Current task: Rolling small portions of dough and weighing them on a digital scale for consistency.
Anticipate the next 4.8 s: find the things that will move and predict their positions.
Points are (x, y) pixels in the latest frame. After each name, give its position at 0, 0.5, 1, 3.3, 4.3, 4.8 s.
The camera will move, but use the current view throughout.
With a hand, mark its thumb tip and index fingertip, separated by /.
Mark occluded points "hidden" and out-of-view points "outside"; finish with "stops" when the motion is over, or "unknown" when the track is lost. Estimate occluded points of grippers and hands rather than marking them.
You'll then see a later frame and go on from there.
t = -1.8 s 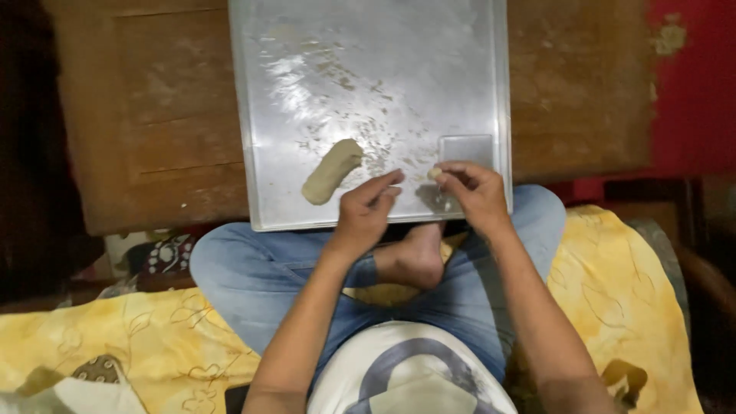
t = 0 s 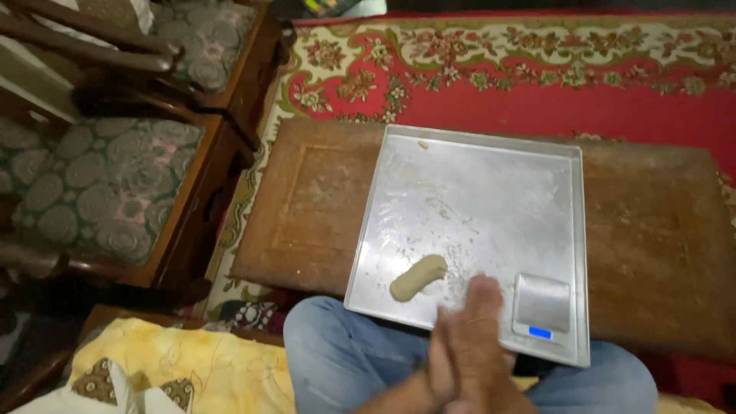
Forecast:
left hand: (481, 321)/(471, 298) (423, 315)/(492, 289) (416, 292)/(464, 269) (450, 314)/(463, 254) (470, 274)/(460, 232) (488, 309)/(478, 249)
right hand: (516, 333)/(491, 295) (422, 294)/(470, 269) (410, 378)/(430, 302) (520, 380)/(517, 288) (542, 302)/(483, 273) (501, 317)/(481, 274)

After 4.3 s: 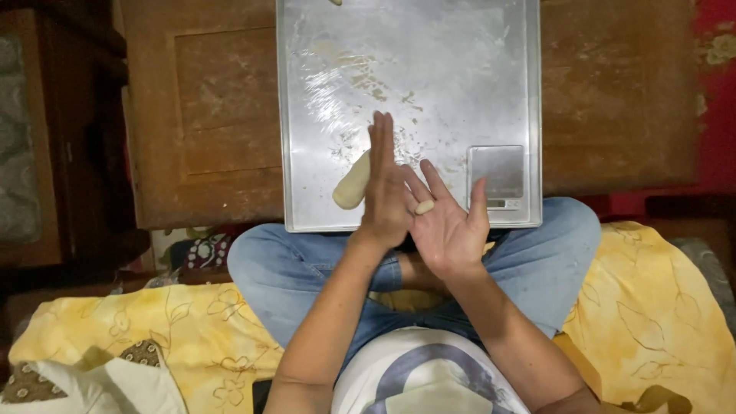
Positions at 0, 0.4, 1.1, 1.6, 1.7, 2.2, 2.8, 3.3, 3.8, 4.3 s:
small dough piece: (424, 207) hidden hidden hidden hidden (307, 27) stops
small dough piece: hidden hidden hidden hidden hidden hidden hidden hidden (446, 169) (488, 172)
left hand: (402, 173)/(385, 120) (422, 218)/(403, 143) (381, 185)/(394, 146) (313, 131)/(350, 117) (288, 80)/(317, 73) outside/(257, 1) (368, 191)/(361, 167) (375, 181)/(372, 155) (373, 173)/(369, 153) (372, 171)/(370, 152)
right hand: (488, 183)/(423, 162) (441, 217)/(417, 166) (413, 239)/(428, 161) (480, 134)/(493, 93) (482, 143)/(495, 105) (418, 185)/(420, 161) (388, 178)/(388, 155) (380, 164)/(383, 157) (448, 175)/(449, 158) (496, 176)/(492, 153)

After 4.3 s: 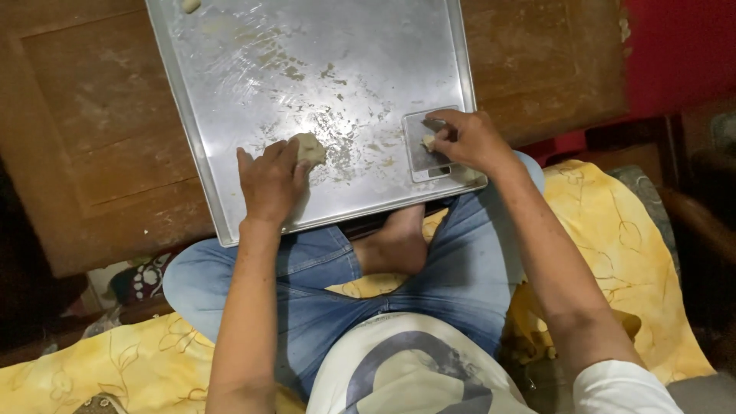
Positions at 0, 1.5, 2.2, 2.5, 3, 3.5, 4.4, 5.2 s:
left hand: (306, 162)/(298, 142) (307, 165)/(298, 144) (306, 165)/(298, 144) (304, 164)/(297, 143) (303, 163)/(296, 144) (289, 176)/(263, 144) (362, 216)/(357, 192) (307, 213)/(306, 196)
right hand: (437, 143)/(428, 119) (321, 167)/(321, 158) (409, 149)/(402, 146) (436, 144)/(440, 142) (435, 139)/(438, 135) (436, 137)/(437, 131) (352, 208)/(348, 200) (418, 146)/(417, 136)

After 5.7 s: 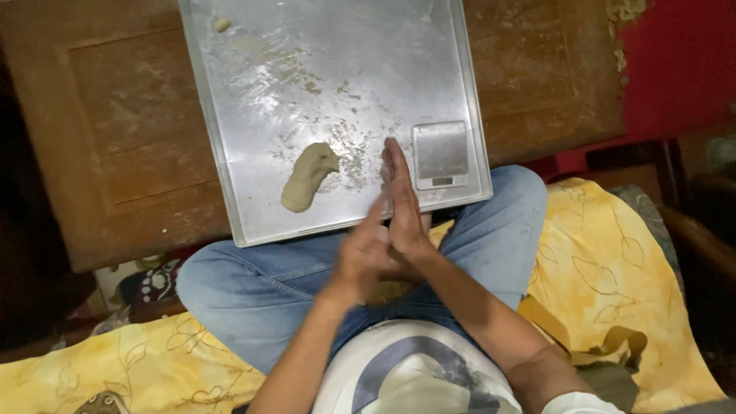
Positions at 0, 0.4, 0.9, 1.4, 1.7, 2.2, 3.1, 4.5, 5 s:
small dough piece: hidden (352, 235) (377, 234) (401, 234) (373, 237) (372, 212) (352, 227) (366, 241) (369, 237)
left hand: (378, 229)/(376, 197) (321, 205)/(335, 155) (318, 206)/(348, 163) (409, 234)/(397, 192) (381, 241)/(378, 215) (372, 236)/(355, 209) (360, 228)/(355, 209) (367, 245)/(374, 227) (379, 243)/(378, 238)
right hand: (392, 178)/(390, 143) (370, 219)/(398, 135) (347, 314)/(340, 211) (418, 214)/(431, 116) (416, 178)/(410, 137) (378, 210)/(376, 203) (359, 234)/(354, 211) (362, 244)/(359, 233) (357, 245)/(353, 226)

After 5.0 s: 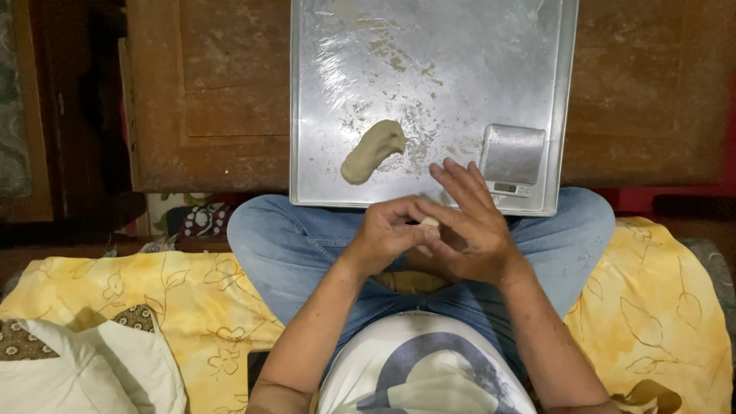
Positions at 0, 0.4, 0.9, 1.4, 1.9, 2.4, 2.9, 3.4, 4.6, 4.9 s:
small dough piece: (429, 224) (412, 211) (414, 174) (412, 173) (411, 173) (411, 173) (414, 190) (423, 199) (416, 199) (414, 199)
left hand: (436, 233)/(435, 228) (423, 214)/(420, 208) (387, 177)/(386, 158) (352, 158)/(377, 131) (397, 219)/(390, 160) (380, 157)/(382, 139) (425, 196)/(419, 181) (424, 194)/(430, 188) (429, 209)/(429, 198) (423, 208)/(423, 192)
right hand: (418, 230)/(418, 209) (411, 216)/(406, 193) (412, 178)/(405, 168) (409, 174)/(409, 165) (410, 171)/(411, 157) (405, 177)/(403, 159) (415, 198)/(414, 181) (419, 202)/(417, 188) (415, 211)/(408, 197) (412, 211)/(411, 192)

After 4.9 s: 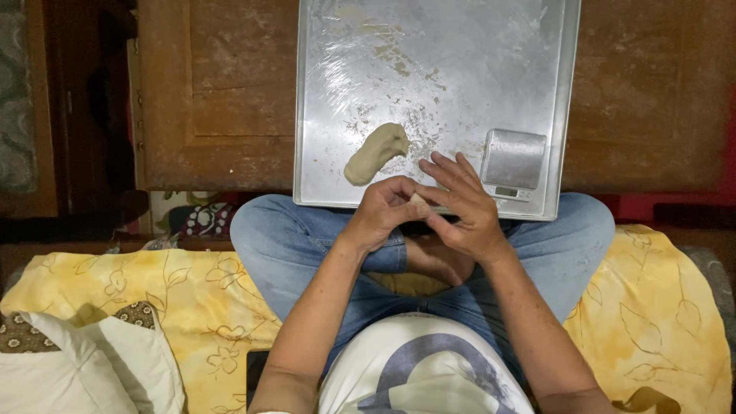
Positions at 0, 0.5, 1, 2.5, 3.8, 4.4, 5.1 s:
small dough piece: (417, 200) (426, 208) (426, 206) hidden hidden hidden (424, 230)
left hand: (426, 210)/(426, 195) (431, 213)/(434, 204) (430, 216)/(431, 203) (432, 212)/(428, 199) (443, 230)/(441, 221) (436, 236)/(432, 224) (425, 231)/(428, 226)
right hand: (415, 212)/(415, 193) (416, 209)/(418, 195) (420, 216)/(418, 197) (423, 213)/(416, 196) (429, 232)/(425, 222) (425, 240)/(420, 231) (424, 237)/(424, 226)

